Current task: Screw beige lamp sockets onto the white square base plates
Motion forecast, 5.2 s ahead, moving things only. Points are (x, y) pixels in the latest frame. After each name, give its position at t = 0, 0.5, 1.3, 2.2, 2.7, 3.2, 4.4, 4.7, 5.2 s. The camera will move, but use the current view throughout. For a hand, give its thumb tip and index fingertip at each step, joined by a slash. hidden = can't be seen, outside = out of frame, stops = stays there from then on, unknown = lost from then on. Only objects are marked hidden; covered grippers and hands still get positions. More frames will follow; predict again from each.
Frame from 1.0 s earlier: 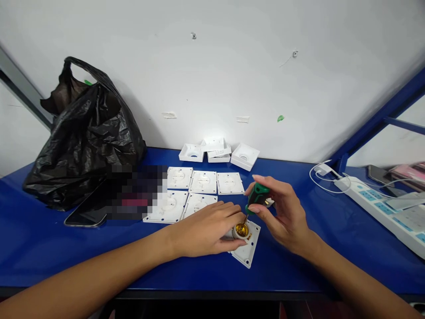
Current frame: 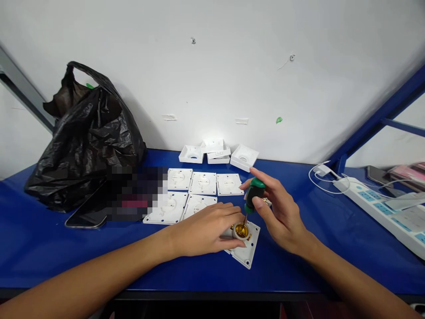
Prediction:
green and black screwdriver: (252, 198) (261, 201) (252, 194) (257, 195) (250, 196) (263, 200) (253, 192) (258, 194) (252, 196)
right hand: (248, 203)/(247, 173) (248, 210)/(254, 183) (250, 200)/(247, 170) (243, 203)/(251, 177) (246, 200)/(242, 172) (252, 201)/(258, 181) (245, 194)/(244, 172) (245, 193)/(248, 182) (246, 200)/(245, 175)

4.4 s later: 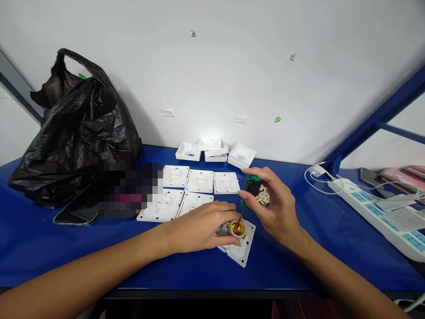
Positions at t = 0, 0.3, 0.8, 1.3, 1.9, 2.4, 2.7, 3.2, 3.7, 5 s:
green and black screwdriver: (250, 191) (255, 193) (250, 195) (250, 195) (249, 193) (252, 197) (253, 196) (265, 196) (266, 197) (254, 202)
left hand: (245, 247)/(237, 235) (242, 249)/(238, 233) (242, 250)/(238, 234) (243, 250)/(237, 234) (242, 250)/(238, 233) (242, 250)/(240, 233) (242, 250)/(241, 230) (245, 244)/(242, 225) (244, 250)/(244, 230) (246, 250)/(242, 234)
right hand: (242, 193)/(242, 171) (242, 192)/(246, 181) (243, 199)/(243, 174) (246, 196)/(240, 177) (249, 194)/(238, 172) (245, 197)/(242, 186) (252, 194)/(245, 175) (260, 194)/(266, 179) (266, 195)/(269, 179) (240, 210)/(247, 188)

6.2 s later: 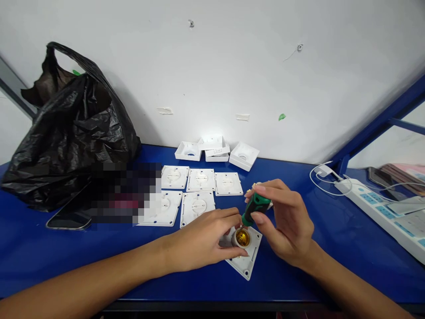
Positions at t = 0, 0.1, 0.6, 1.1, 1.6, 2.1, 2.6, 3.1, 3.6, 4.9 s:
green and black screwdriver: (254, 208) (262, 210) (260, 211) (255, 212) (261, 211) (259, 210) (254, 206) (254, 208) (254, 205) (284, 166)
beige lamp socket with brass insert: (242, 238) (241, 239) (241, 238) (240, 239) (240, 238) (240, 239) (240, 239) (240, 238) (240, 238) (225, 200)
white square base plate: (244, 253) (244, 254) (244, 253) (243, 253) (242, 253) (242, 254) (243, 254) (243, 254) (242, 254) (229, 203)
left hand: (248, 257)/(241, 239) (248, 257)/(244, 239) (248, 256)/(242, 239) (248, 256)/(242, 238) (246, 257)/(238, 240) (248, 262)/(241, 238) (248, 260)/(247, 236) (248, 259)/(243, 238) (247, 256)/(245, 235) (233, 204)/(229, 196)
right hand: (249, 217)/(258, 191) (247, 216)/(266, 192) (252, 219)/(273, 193) (252, 226)/(260, 197) (247, 223)/(266, 198) (250, 217)/(266, 195) (256, 213)/(261, 193) (251, 215)/(261, 198) (256, 210)/(269, 191) (285, 167)/(307, 163)

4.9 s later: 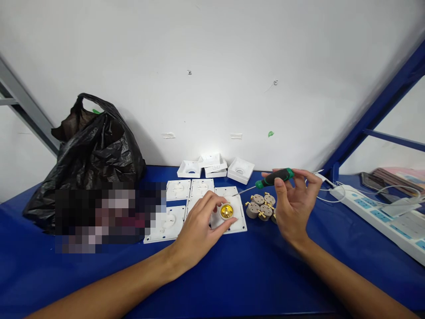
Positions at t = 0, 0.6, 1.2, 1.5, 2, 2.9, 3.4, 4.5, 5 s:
green and black screwdriver: (274, 178) (253, 183) (253, 194) (254, 195) (274, 182) (285, 182) (280, 187) (286, 181) (285, 181)
beige lamp socket with brass insert: (226, 213) (204, 187) (229, 183) (230, 189) stops
white square base plate: (229, 215) (210, 189) (231, 188) (230, 193) stops
white square base plate: (227, 192) (227, 192) (237, 235) (237, 232) (235, 237) stops
beige lamp socket with brass insert: (252, 210) (252, 210) (252, 210) (252, 210) (252, 210) (252, 210) (254, 217) (240, 217) (232, 226)
left hand: (233, 216)/(229, 209) (210, 187)/(206, 183) (235, 184)/(232, 183) (231, 194)/(228, 185) (224, 207)/(225, 199) (247, 223)/(248, 213) (251, 223)/(262, 217) (240, 224)/(243, 210) (230, 235)/(238, 221)
right hand: (274, 179)/(292, 174) (255, 184)/(252, 171) (254, 188)/(246, 173) (256, 189)/(247, 174) (279, 178)/(276, 163) (289, 174)/(285, 166) (281, 178)/(276, 169) (292, 170)/(286, 166) (290, 170)/(286, 167)

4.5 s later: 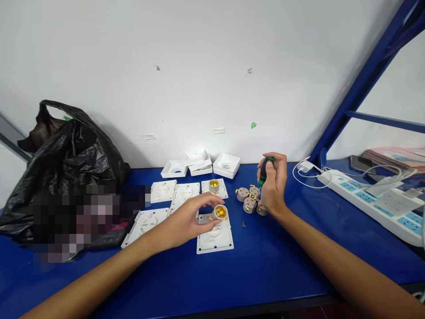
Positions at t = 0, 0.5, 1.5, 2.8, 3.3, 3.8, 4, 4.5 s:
green and black screwdriver: (264, 173) (262, 173) (261, 175) (261, 174) (260, 175) (246, 184) (242, 188) (238, 192)
beige lamp socket with brass insert: (220, 214) (213, 224) (214, 232) (220, 226) (218, 230) (218, 224) stops
left hand: (219, 220)/(224, 206) (211, 233)/(219, 218) (207, 234)/(225, 228) (223, 235)/(222, 221) (220, 240)/(220, 227) (221, 233)/(218, 221) (221, 237)/(223, 219) (219, 234)/(222, 221)
right hand: (268, 161)/(264, 158) (266, 162)/(263, 159) (264, 162)/(262, 160) (264, 162)/(262, 160) (262, 163)/(260, 160) (244, 177)/(243, 170) (241, 181)/(241, 173) (237, 184)/(237, 176)

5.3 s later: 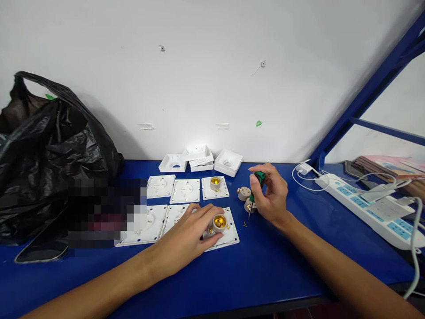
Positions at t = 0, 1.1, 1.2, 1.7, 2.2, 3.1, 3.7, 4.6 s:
green and black screwdriver: (256, 186) (252, 192) (249, 195) (248, 196) (245, 197) (243, 209) (242, 207) (230, 200)
white square base plate: (220, 229) (221, 233) (221, 235) stops
beige lamp socket with brass insert: (219, 223) (222, 231) stops
left hand: (222, 233)/(225, 219) (223, 243)/(230, 224) (223, 243)/(230, 223) (224, 244)/(230, 225) (224, 243)/(230, 224) (225, 243)/(230, 226) (225, 244)/(230, 228) (224, 244)/(226, 231)
right hand: (251, 177)/(248, 173) (256, 179)/(261, 176) (253, 182)/(258, 178) (250, 185)/(256, 182) (247, 188)/(251, 183) (236, 210)/(242, 203) (239, 207)/(243, 196) (223, 215)/(234, 181)

